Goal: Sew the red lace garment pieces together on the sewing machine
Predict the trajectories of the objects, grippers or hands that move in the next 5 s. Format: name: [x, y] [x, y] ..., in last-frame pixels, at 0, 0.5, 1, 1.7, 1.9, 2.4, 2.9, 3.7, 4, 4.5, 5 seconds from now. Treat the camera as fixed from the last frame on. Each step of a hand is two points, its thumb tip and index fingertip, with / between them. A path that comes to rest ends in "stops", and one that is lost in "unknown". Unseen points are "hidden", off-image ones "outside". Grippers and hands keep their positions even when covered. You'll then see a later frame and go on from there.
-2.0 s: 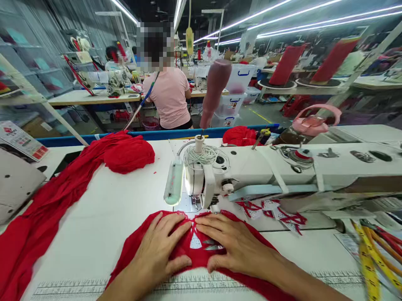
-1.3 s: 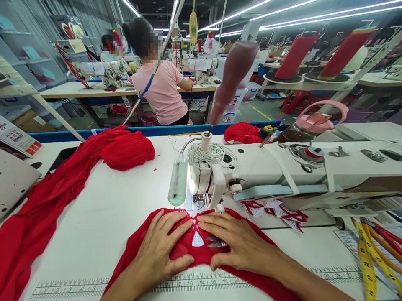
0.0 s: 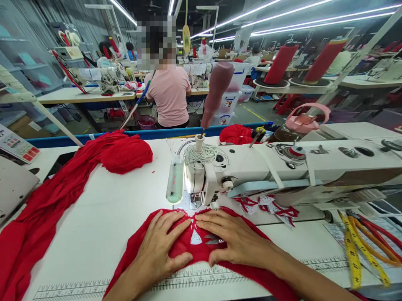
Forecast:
pink thread snips: [215, 239] [215, 239] [209, 256] [206, 254] [207, 255] [208, 253] [211, 249] [197, 243] stops
left hand: [183, 249]/[190, 221] [183, 249]/[190, 221] [184, 250]/[190, 222] [183, 250]/[190, 222] [186, 251]/[190, 225] [185, 235]/[185, 242] [183, 235]/[182, 246] stops
right hand: [208, 272]/[195, 226] [207, 271]/[194, 226] [217, 245]/[196, 244] [214, 250]/[192, 240] [212, 252]/[192, 239] [206, 246]/[194, 241] [201, 249]/[205, 249] [197, 244]/[201, 249] [196, 245]/[201, 248] [195, 244]/[201, 247] [198, 245]/[205, 249]

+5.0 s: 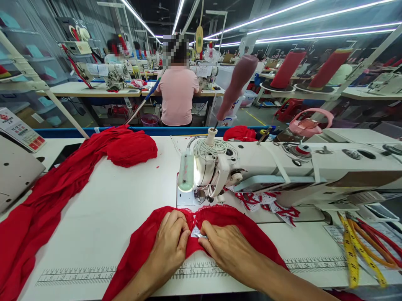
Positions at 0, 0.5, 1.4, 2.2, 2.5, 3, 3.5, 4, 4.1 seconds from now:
pink thread snips: [200, 236] [199, 235] [197, 228] [202, 234] [202, 234] [204, 234] [208, 232] [205, 225] [202, 224]
left hand: [186, 227]/[188, 236] [190, 251]/[197, 238] [195, 257]/[200, 244] [179, 232]/[191, 227] [180, 223]/[191, 218] [190, 212]/[190, 215] [185, 213]/[192, 214] [185, 221]/[200, 219] [185, 220]/[200, 219]
right hand: [201, 238]/[208, 242] [197, 236]/[203, 237] [196, 229]/[200, 231] [208, 233]/[193, 229] [206, 233]/[194, 229] [205, 233]/[196, 233] [207, 233]/[199, 229] [207, 228]/[208, 231] [206, 226]/[209, 233]

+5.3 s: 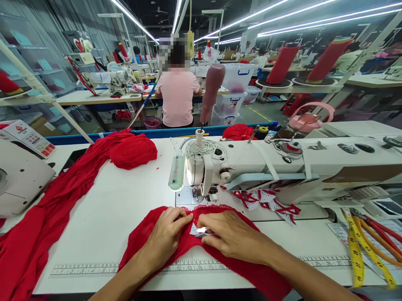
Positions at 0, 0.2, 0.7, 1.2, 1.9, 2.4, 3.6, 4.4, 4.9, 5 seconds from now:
pink thread snips: [204, 232] [211, 227] [195, 234] [197, 232] [211, 239] stops
left hand: [182, 221]/[196, 219] [180, 223]/[192, 215] [181, 243]/[191, 234] [180, 242]/[190, 235] [188, 236]/[192, 218] [188, 236]/[192, 217] [186, 239]/[189, 213] [186, 239]/[192, 217] stops
right hand: [205, 236]/[206, 236] [213, 232]/[206, 225] [206, 233]/[205, 242] [206, 233]/[205, 239] [201, 243]/[196, 217] [199, 245]/[195, 212] [204, 257]/[197, 211] stops

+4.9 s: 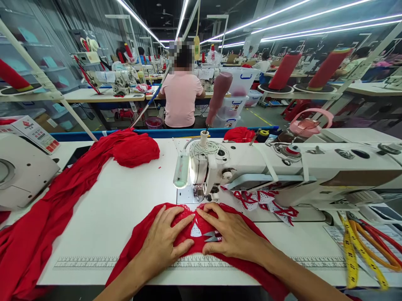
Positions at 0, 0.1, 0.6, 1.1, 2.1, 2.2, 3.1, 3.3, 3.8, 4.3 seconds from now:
red lace garment piece with white center: [194, 231] [194, 230] [194, 230] [195, 231] [190, 229] [189, 230] [205, 236] [201, 237] [202, 238] [208, 249]
pink thread snips: [214, 237] [213, 236] [214, 237] [263, 226] [261, 219] stops
left hand: [186, 237]/[193, 215] [187, 237]/[193, 215] [187, 239]/[193, 215] [187, 238]/[193, 215] [175, 221]/[172, 200] [166, 220]/[164, 208] [191, 242]/[201, 251] [192, 244]/[190, 229] [196, 245]/[193, 233] [198, 247]/[194, 235]
right hand: [202, 253]/[194, 210] [203, 253]/[195, 209] [203, 255]/[194, 210] [248, 224]/[248, 205] [203, 231]/[188, 231] [204, 231]/[189, 232] [209, 241]/[201, 240] [209, 238]/[195, 237] [207, 217]/[192, 216] [197, 225]/[195, 226]

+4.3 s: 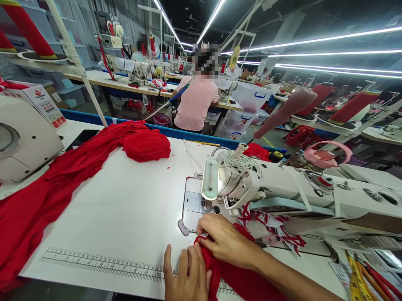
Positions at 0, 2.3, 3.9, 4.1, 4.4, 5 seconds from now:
red lace garment piece with white center: [215, 266] outside [176, 226] [175, 227] [175, 220] [167, 203]
right hand: [204, 237]/[202, 238] [227, 284]/[211, 289] [204, 233]/[201, 233] [206, 232]/[201, 228] [206, 233]/[200, 226] [206, 228]/[202, 219]

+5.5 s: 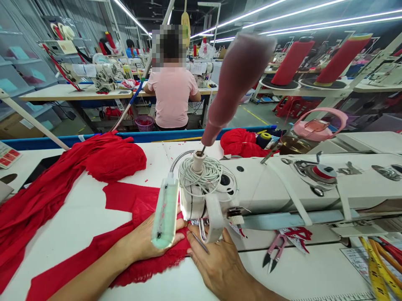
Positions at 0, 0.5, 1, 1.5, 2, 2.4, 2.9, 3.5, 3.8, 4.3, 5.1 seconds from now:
red lace garment piece with white center: [139, 227] [140, 227] [138, 227] [138, 227] [135, 232] [138, 232] [135, 234] [133, 228] [134, 224] [135, 223] [118, 241]
left hand: [181, 233]/[181, 231] [174, 238]/[187, 231] [173, 239]/[187, 228] [174, 236]/[187, 228] [186, 246]/[192, 232] [184, 234]/[191, 231] [186, 235]/[190, 237] [176, 241]/[188, 237] [173, 239]/[187, 232] [169, 235]/[187, 226] [158, 248]/[169, 225]
right hand: [192, 247]/[186, 234] [194, 247]/[188, 232] [194, 243]/[189, 227] [195, 242]/[188, 225] [193, 239]/[189, 225] [199, 233]/[196, 237] [200, 233]/[194, 234] [202, 243]/[191, 241] [206, 243]/[191, 233] [207, 239]/[191, 227] [206, 236]/[195, 238]

